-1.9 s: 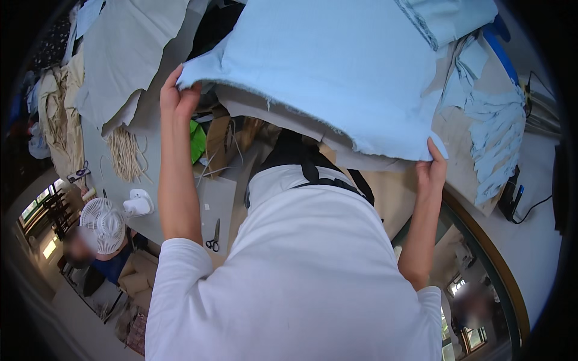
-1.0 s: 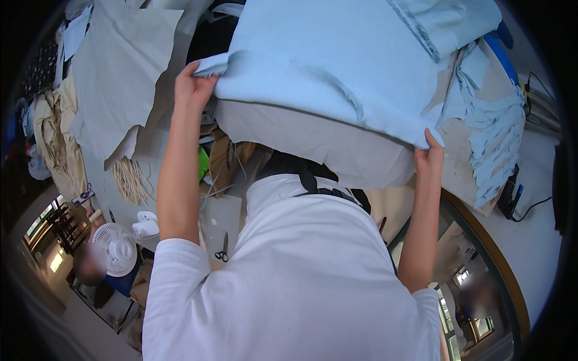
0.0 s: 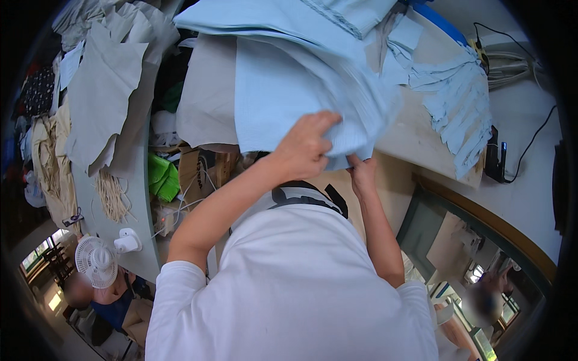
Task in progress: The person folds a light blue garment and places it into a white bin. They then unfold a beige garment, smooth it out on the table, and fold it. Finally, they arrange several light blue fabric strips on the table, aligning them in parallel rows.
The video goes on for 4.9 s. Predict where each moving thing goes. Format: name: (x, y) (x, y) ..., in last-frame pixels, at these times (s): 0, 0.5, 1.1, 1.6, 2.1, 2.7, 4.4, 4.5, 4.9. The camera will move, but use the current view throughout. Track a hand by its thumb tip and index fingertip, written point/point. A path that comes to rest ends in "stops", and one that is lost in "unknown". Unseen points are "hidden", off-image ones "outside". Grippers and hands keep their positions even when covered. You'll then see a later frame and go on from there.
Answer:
light blue fabric stack: (303, 90) (306, 93) (303, 95) (303, 93) (307, 94) (297, 83) outside outside hidden
left hand: (320, 157)/(322, 149) (318, 162)/(325, 151) (332, 169)/(345, 152) (339, 156)/(352, 139) (363, 153)/(366, 144) (333, 153)/(332, 137) unknown
right hand: (349, 153)/(349, 148) (354, 150)/(352, 145) (364, 146)/(359, 142) (370, 141)/(367, 134) (368, 142)/(363, 136) (360, 141)/(361, 131) unknown

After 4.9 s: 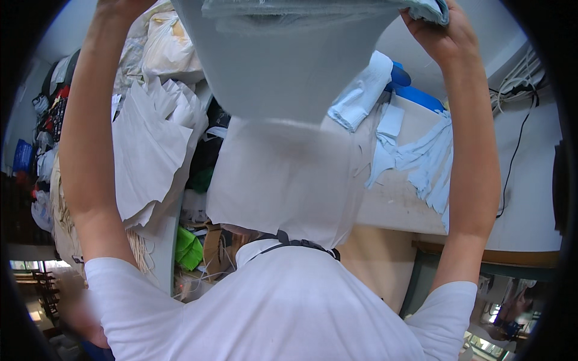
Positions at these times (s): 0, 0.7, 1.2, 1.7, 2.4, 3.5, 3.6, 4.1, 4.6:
light blue fabric stack: (284, 50) (280, 180) (276, 128) (278, 134) (338, 207) outside outside outside outside
left hand: outside (221, 221)/(219, 211) (217, 121)/(222, 122) (237, 143)/(233, 149) (283, 192)/(301, 191) outside outside outside outside
right hand: outside (345, 211)/(339, 209) (337, 138)/(329, 142) (297, 158)/(294, 162) (382, 232)/(382, 221) outside outside outside outside

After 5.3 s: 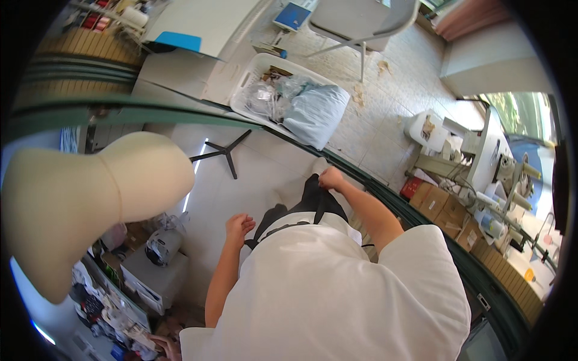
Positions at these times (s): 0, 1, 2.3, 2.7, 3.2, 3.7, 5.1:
gray pattern sheet: (84, 233) (84, 233) (84, 233) (76, 222) (66, 231) (87, 246) (80, 204)
left hand: (247, 215)/(249, 215) (205, 259)/(206, 257) (86, 225)/(86, 233) (87, 230)/(87, 234) (87, 248)/(83, 251) (92, 247)/(94, 245) (79, 238)/(75, 239)
right hand: (322, 178)/(321, 182) (203, 202)/(205, 203) (80, 198)/(82, 197) (75, 214)/(76, 212) (60, 245)/(62, 245) (67, 246)/(67, 246) (73, 183)/(75, 181)

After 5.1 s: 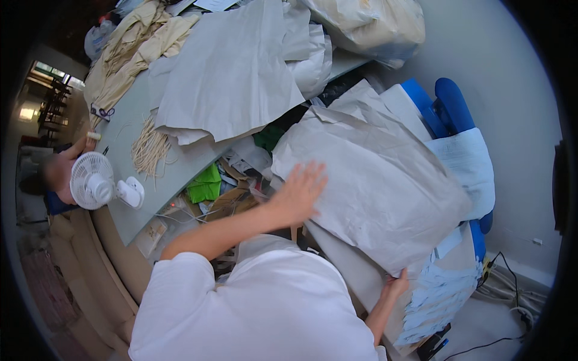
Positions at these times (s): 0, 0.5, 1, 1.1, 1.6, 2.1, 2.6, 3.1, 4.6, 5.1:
gray pattern sheet: (379, 185) (418, 230) (418, 230) (418, 230) hidden hidden hidden hidden hidden hidden
gray pattern sheet: (230, 77) (248, 77) (322, 126) (314, 129) (342, 192) (342, 185) (283, 209) (283, 209) hidden hidden
gray pattern sheet: hidden hidden (192, 72) (192, 72) (192, 72) (295, 45) (351, 178) (346, 177) hidden hidden
gray pattern sheet: hidden hidden (245, 112) (245, 112) (245, 112) (245, 112) (245, 112) (245, 112) (365, 209) (356, 199)
left hand: (314, 207)/(323, 175) (269, 134)/(277, 118) (333, 192)/(353, 169) (286, 162)/(297, 139) (234, 114)/(244, 88) (234, 72)/(246, 57) (355, 243)/(362, 231) (251, 113)/(255, 102) (308, 232)/(312, 223) (345, 218)/(356, 200)
right hand: (407, 267)/(405, 265) (385, 258)/(396, 252) (381, 232)/(381, 224) (366, 225)/(366, 219) (416, 259)/(426, 254) (407, 258)/(419, 254) (416, 262)/(423, 259) (363, 233)/(376, 222) (361, 229)/(361, 228) (359, 243)/(354, 240)

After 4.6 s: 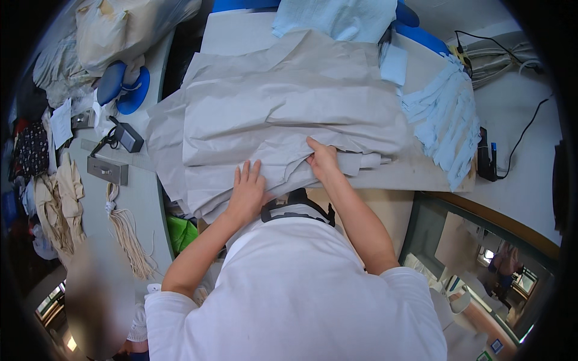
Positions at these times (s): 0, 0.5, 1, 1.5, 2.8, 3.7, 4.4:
gray pattern sheet: (289, 122) (270, 125) (267, 123) (222, 139) (271, 132) (245, 134) (236, 131)
left hand: (265, 190)/(260, 181) (280, 147)/(271, 126) (290, 151)/(284, 127) (279, 188)/(279, 178) (245, 196)/(249, 171) (234, 170)/(232, 166) (204, 160)/(205, 158)
right hand: (307, 138)/(310, 136) (314, 151)/(311, 152) (321, 149)/(328, 137) (252, 185)/(235, 177) (306, 199)/(301, 182) (299, 144)/(309, 138) (299, 137)/(300, 126)

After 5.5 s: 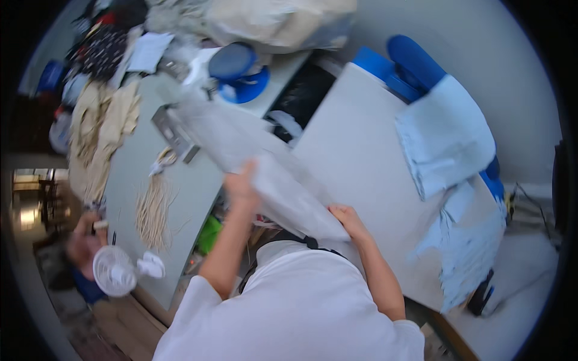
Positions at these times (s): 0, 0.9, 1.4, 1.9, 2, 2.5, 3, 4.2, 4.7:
folded light blue fabric stack: (444, 135) (442, 132) (469, 135) (437, 305) (414, 346) outside outside outside outside
gray pattern sheet: (262, 167) (215, 104) (243, 108) (243, 108) (243, 108) hidden hidden hidden hidden
left hand: (256, 162)/(248, 159) (196, 104)/(182, 106) (330, 182)/(326, 168) (428, 252)/(434, 262) (420, 299)/(422, 309) outside outside outside outside
right hand: (326, 210)/(322, 213) (459, 162)/(459, 159) (502, 142)/(495, 130) outside/(475, 358) outside outside outside outside outside

